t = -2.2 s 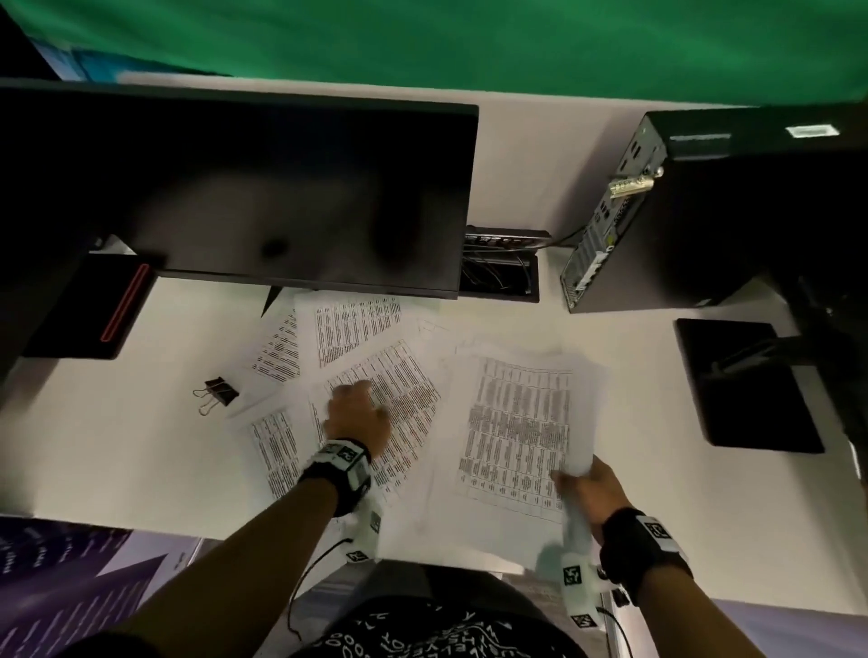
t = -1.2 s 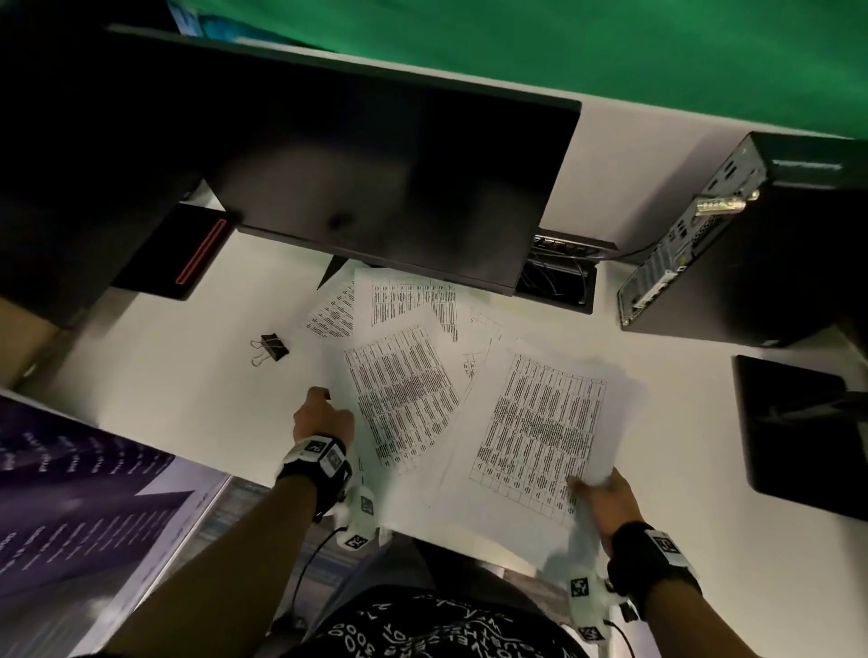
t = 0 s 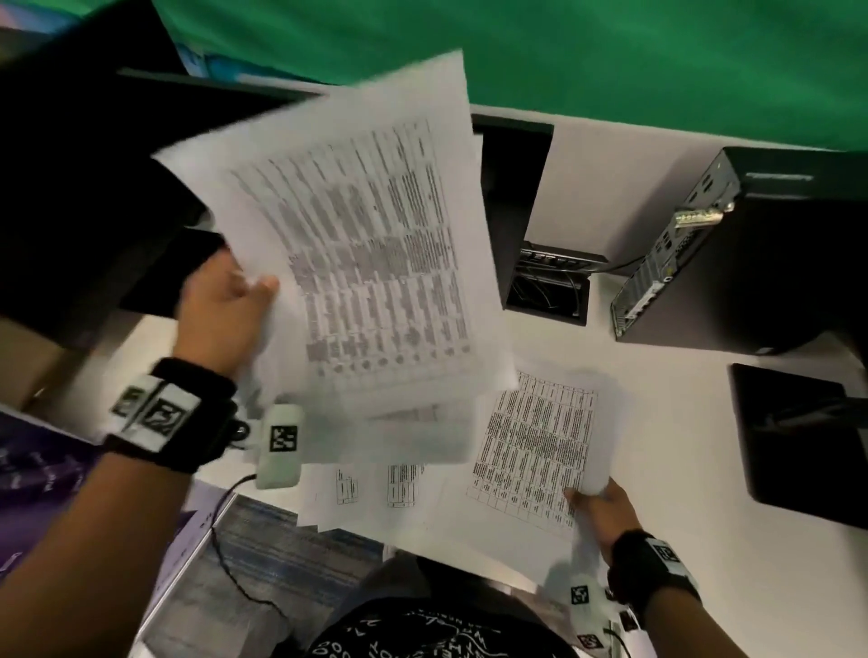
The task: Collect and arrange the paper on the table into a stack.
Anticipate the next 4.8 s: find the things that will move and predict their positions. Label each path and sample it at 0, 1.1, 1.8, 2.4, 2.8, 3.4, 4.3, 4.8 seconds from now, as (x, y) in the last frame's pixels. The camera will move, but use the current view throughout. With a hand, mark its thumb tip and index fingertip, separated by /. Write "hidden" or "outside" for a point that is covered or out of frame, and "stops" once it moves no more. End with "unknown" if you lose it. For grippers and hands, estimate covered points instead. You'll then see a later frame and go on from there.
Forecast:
stack of printed papers: (532, 459) (562, 470) (565, 477) (545, 471) (556, 521) (552, 478) stops
printed sheets with tables: hidden (440, 421) (455, 424) (427, 372) (503, 403) hidden hidden hidden
printed sheets with tables: (412, 320) (412, 320) (412, 320) (412, 320) (412, 320) (435, 353) (401, 346) (349, 374)
left hand: (274, 277)/(278, 277) (424, 404)/(407, 381) (420, 432)/(402, 425) (383, 334)/(377, 321) (443, 380)/(440, 357) (390, 363)/(318, 374) (346, 351)/(335, 350) (297, 369)/(285, 355)
right hand: (567, 493)/(571, 486) (606, 510)/(616, 489) (611, 519)/(620, 503) (593, 503)/(595, 478) (586, 491)/(588, 481) (596, 509)/(595, 496) stops

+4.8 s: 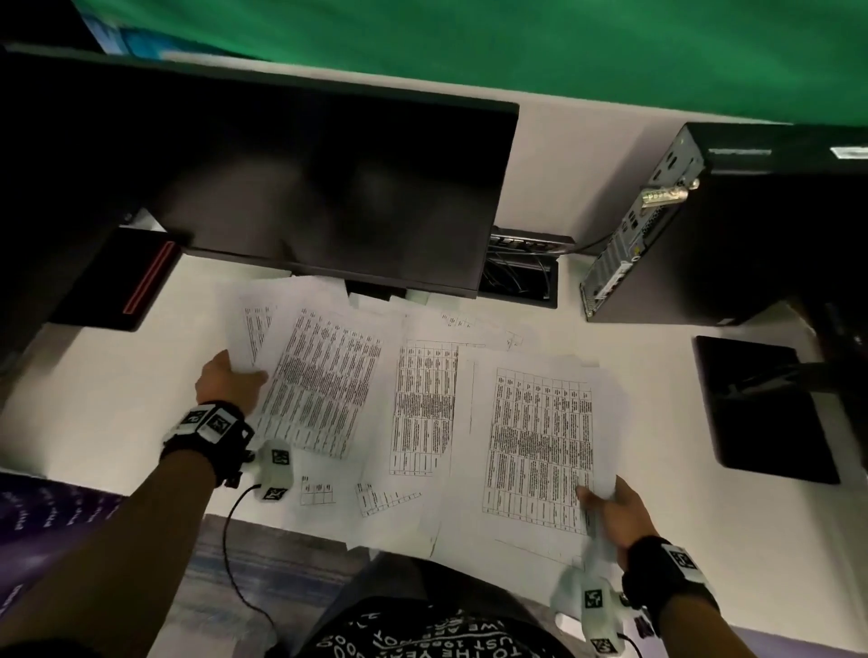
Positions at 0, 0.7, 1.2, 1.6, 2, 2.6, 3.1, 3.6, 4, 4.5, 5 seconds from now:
stack of printed papers: (534, 460) (540, 466) (528, 461) (527, 458) (528, 458) (528, 459) (528, 457) (527, 459) (527, 459) (527, 458) (551, 465)
printed sheets with tables: (319, 380) (444, 380) hidden hidden hidden hidden hidden hidden hidden hidden hidden
bunch of printed sheets: (425, 407) (427, 394) (428, 389) (420, 408) (424, 409) (424, 409) (426, 399) (391, 411) (392, 410) (377, 391) (429, 379)
left hand: (262, 377)/(247, 362) (367, 363)/(371, 361) (451, 423)/(450, 400) (382, 404)/(298, 403) (391, 417)/(351, 372) (402, 429)/(353, 412) (412, 432)/(373, 401) (340, 399)/(289, 394) (342, 410)/(323, 400) (320, 381)/(324, 388) (365, 394)/(357, 381)

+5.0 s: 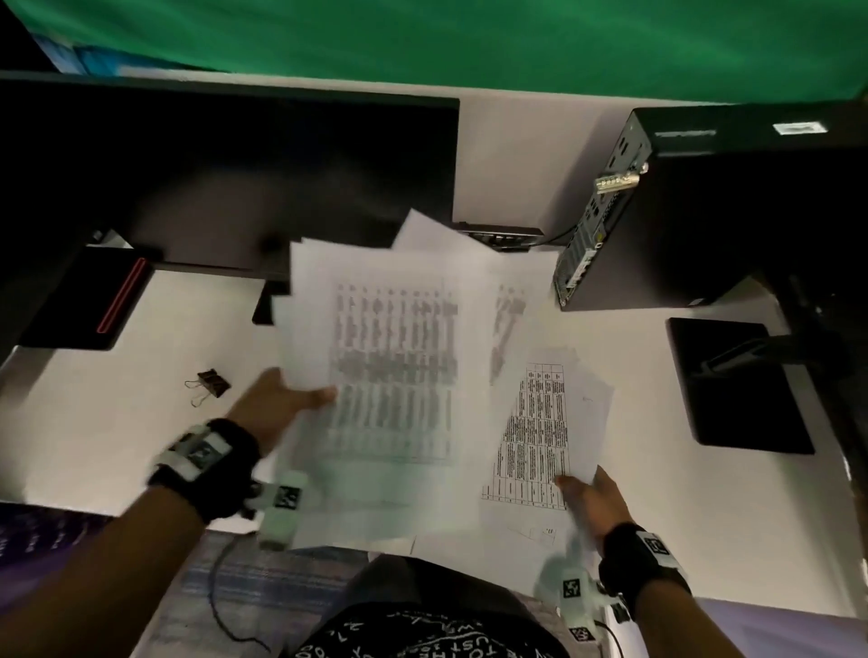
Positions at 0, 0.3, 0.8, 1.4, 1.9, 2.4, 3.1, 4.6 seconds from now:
stack of printed papers: (532, 454) (496, 465) (509, 462) (504, 455) (531, 461) (542, 462) (544, 463) (501, 453)
bunch of printed sheets: (393, 376) (466, 468) (388, 348) (464, 433) hidden hidden hidden hidden
bunch of printed sheets: hidden (356, 404) (356, 404) (356, 404) (363, 419) (405, 427) (406, 437) (338, 442)
left hand: (336, 396)/(329, 384) (423, 467)/(411, 466) (320, 347)/(329, 351) (410, 420)/(415, 382) (322, 397)/(256, 386) (374, 410)/(341, 383) (366, 412)/(343, 399) (299, 420)/(288, 384)
right hand: (555, 478)/(558, 468) (558, 459)/(568, 460) (554, 461)/(572, 454) (562, 449)/(588, 457) (578, 494)/(579, 476) (587, 503)/(591, 482) (589, 499)/(594, 487) (551, 482)/(552, 464)

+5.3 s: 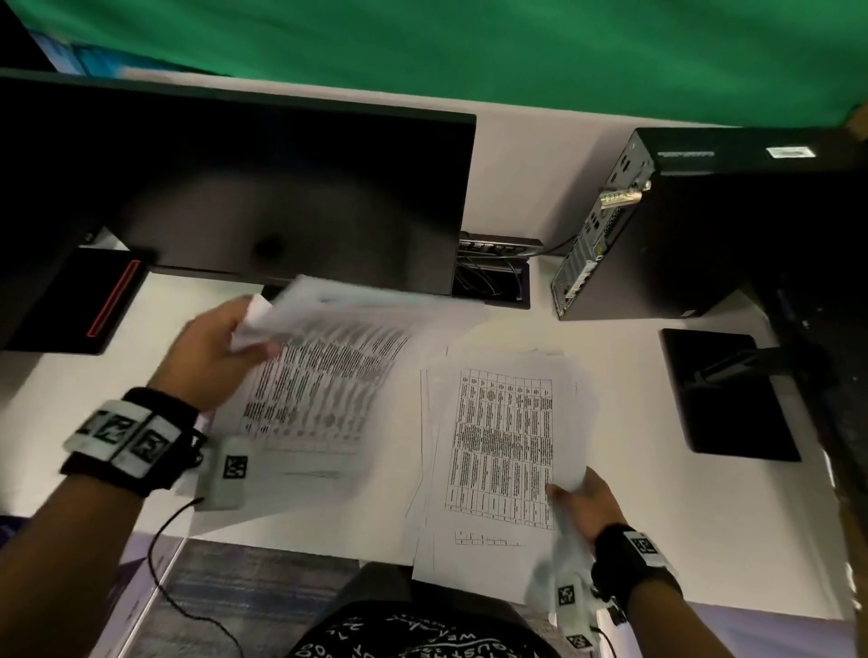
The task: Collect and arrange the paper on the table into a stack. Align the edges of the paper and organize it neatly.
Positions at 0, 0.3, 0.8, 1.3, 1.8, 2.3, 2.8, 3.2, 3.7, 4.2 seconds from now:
stack of printed papers: (502, 461) (540, 466) (491, 472) (497, 355) (448, 340) (446, 340) (449, 340) (442, 336) (445, 357) (445, 335)
bunch of printed sheets: (325, 387) (412, 352) hidden hidden hidden hidden hidden hidden hidden hidden
left hand: (279, 348)/(281, 319) (369, 363)/(362, 317) (440, 441)/(427, 407) (425, 348)/(423, 323) (390, 341)/(388, 318) (358, 338)/(370, 298) (361, 334)/(368, 292) (357, 299)/(376, 286) (382, 347)/(376, 304) (388, 317)/(368, 284)
right hand: (549, 490)/(551, 473) (548, 488)/(549, 473) (533, 492)/(540, 460) (557, 412)/(561, 367) (507, 375)/(534, 337) (511, 373)/(542, 331) (537, 379)/(548, 337) (552, 361)/(541, 328) (513, 382)/(541, 352) (510, 359)/(525, 331)

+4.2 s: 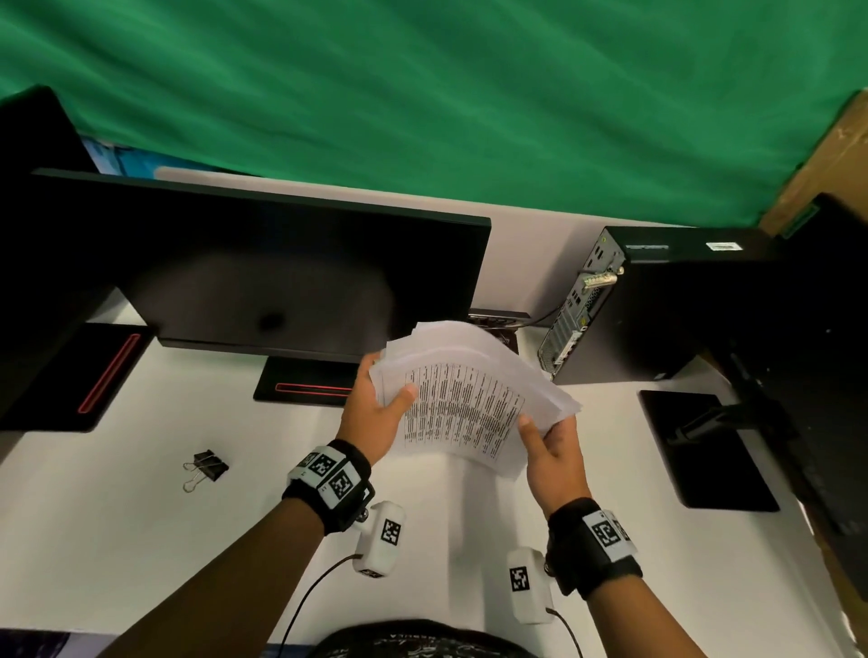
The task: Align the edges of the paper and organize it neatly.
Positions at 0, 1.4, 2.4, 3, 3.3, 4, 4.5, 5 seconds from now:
stack of printed papers: (464, 399) (466, 388) (461, 390) (453, 389) (449, 414) (440, 488) (436, 505) (444, 487)
left hand: (411, 384)/(394, 354) (422, 330)/(410, 312) (376, 305)/(383, 318) (364, 289)/(371, 330) (389, 315)/(394, 323) (366, 469)/(382, 425) (370, 435)/(375, 453) (393, 435)/(380, 427)
right hand: (522, 420)/(535, 394) (536, 370)/(544, 358) (470, 424)/(529, 339) (505, 384)/(515, 340) (516, 376)/(517, 346) (499, 409)/(505, 413) (485, 481)/(483, 472) (494, 492)/(502, 451)

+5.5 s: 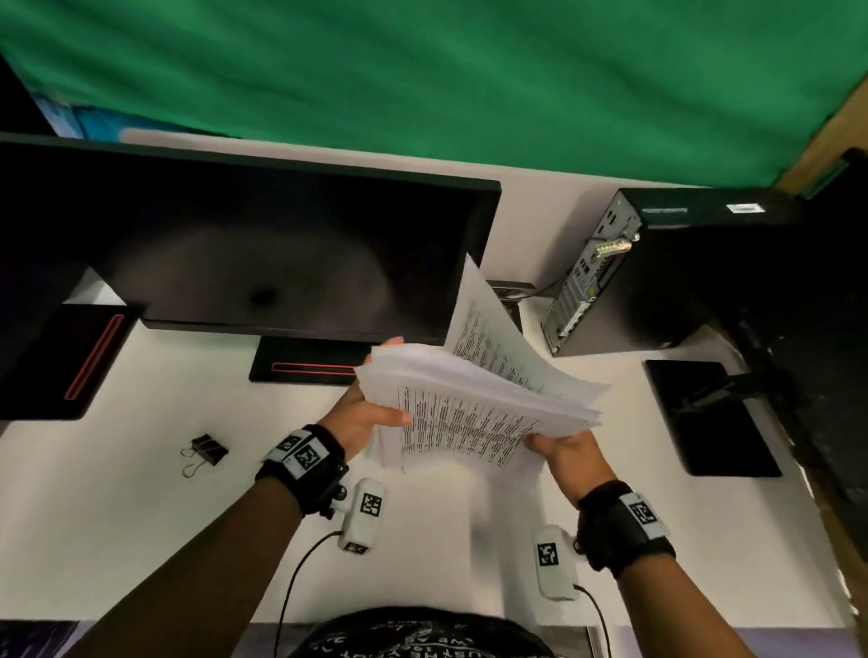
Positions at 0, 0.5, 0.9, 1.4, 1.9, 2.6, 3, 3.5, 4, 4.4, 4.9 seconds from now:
stack of printed papers: (471, 407) (470, 375) (446, 385) (454, 364) (448, 374) (439, 388) (439, 382) (432, 378) (436, 393) (421, 408) (419, 421)
left hand: (412, 424)/(406, 349) (413, 369)/(408, 346) (373, 407)/(381, 362) (395, 377)/(394, 352) (386, 385)/(379, 360) (367, 311)/(372, 320) (403, 362)/(368, 312) (388, 343)/(372, 324) (422, 338)/(422, 316) (329, 377)/(332, 350) (339, 428)/(338, 402)
right hand: (526, 441)/(521, 409) (515, 415)/(511, 391) (505, 443)/(513, 379) (495, 405)/(502, 382) (490, 414)/(492, 399) (528, 350)/(510, 354) (534, 341)/(519, 345) (489, 389)/(516, 359) (454, 331)/(445, 305) (514, 402)/(525, 371) (484, 445)/(499, 408)

